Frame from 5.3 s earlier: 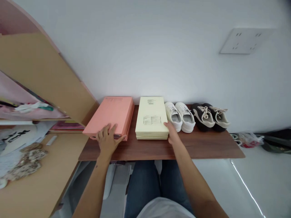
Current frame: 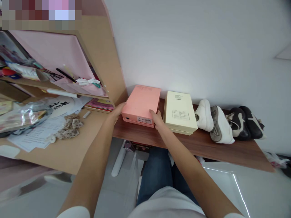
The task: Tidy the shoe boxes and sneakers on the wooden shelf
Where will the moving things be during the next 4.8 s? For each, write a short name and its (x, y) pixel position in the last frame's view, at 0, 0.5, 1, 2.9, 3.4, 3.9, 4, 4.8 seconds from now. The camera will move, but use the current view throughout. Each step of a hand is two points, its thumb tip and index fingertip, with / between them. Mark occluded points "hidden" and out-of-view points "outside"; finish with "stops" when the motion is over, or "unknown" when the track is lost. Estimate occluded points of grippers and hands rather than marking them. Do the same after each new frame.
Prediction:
right hand: (150, 110)/(155, 109) (148, 111)/(154, 111) (149, 111)/(154, 109) (156, 107)/(160, 100) (154, 112)/(156, 106) (153, 115)/(153, 109) (153, 116)/(152, 110) (151, 119)/(154, 111)

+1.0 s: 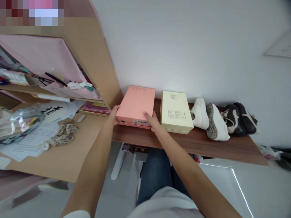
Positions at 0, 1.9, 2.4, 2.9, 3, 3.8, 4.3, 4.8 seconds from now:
pink shoe box: (136, 106) (142, 103) (137, 105) (134, 107) stops
right hand: (144, 112)/(150, 110) (151, 108)/(155, 100) (149, 113)/(152, 107) (149, 116)/(148, 110) (149, 117)/(148, 111) (147, 120)/(149, 112) (185, 115)/(187, 106) (186, 117)/(184, 116)

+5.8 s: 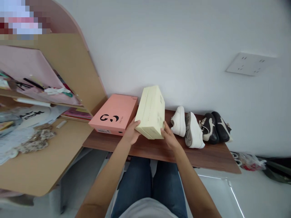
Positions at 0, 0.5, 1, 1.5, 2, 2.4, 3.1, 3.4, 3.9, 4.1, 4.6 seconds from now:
pale yellow shoe box: (151, 112) (150, 115) (152, 116) (159, 117) (154, 118) (151, 120) (150, 118) stops
left hand: (141, 121)/(144, 116) (145, 122)/(143, 113) (140, 120)/(144, 118) (144, 129)/(145, 130) (141, 126)/(140, 122) (139, 127)/(137, 122) (138, 126)/(137, 122) (137, 127)/(133, 123) (160, 137)/(154, 127) (179, 141)/(175, 131) (184, 133)/(175, 125)

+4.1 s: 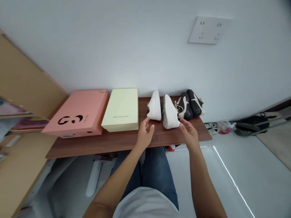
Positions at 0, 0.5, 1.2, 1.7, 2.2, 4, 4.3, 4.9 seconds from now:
white sneaker: (170, 112) (171, 112) (172, 111) (168, 105) (165, 106) stops
left hand: (153, 126)/(149, 118) (159, 118)/(151, 112) (161, 117)/(156, 109) (157, 120)/(158, 112) (157, 120)/(157, 112) (186, 121)/(182, 110) unknown
right hand: (180, 125)/(181, 120) (170, 127)/(175, 121) (172, 122)/(175, 115) (168, 122)/(168, 115) (165, 121)/(164, 115) (197, 107)/(198, 103) (194, 114)/(197, 111) (195, 119)/(197, 114)

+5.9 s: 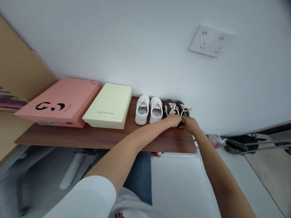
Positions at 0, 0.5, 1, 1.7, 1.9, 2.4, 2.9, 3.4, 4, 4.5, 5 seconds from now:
pink shoe box: (61, 102) (61, 102) (61, 102) (61, 102) (61, 102) (61, 102) (45, 99) (60, 102) (66, 101) stops
left hand: (177, 126)/(177, 123) (172, 130)/(176, 126) (113, 171)/(118, 173) (61, 156)/(67, 157) (49, 145)/(52, 141) (3, 115)/(30, 114) (12, 110)/outside (70, 128)/(77, 119) (92, 127)/(82, 119) (111, 123)/(98, 108) (100, 121)/(102, 114)
right hand: (181, 127)/(182, 122) (174, 126)/(173, 115) (121, 175)/(116, 172) (91, 187)/(88, 184) (76, 185)/(72, 183) (64, 123)/(82, 118) (66, 127)/(67, 127) (71, 169)/(76, 170) (118, 119)/(128, 113) (118, 122)/(121, 117) unknown

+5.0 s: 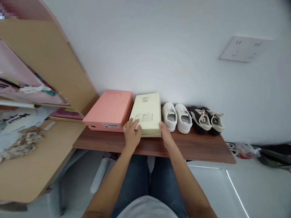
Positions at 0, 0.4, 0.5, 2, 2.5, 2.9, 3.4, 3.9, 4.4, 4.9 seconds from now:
black sneaker with cream stripe: (200, 120) (200, 120) (200, 120) (200, 116) (206, 118) (205, 121) stops
left hand: (139, 127)/(139, 121) (145, 126)/(143, 118) (150, 127)/(146, 117) (216, 130)/(212, 125) (209, 127)/(205, 124) (212, 152)/(205, 136) (136, 180)/(138, 173) (125, 171)/(129, 175) (92, 179)/(90, 190) (92, 149)/(97, 157)

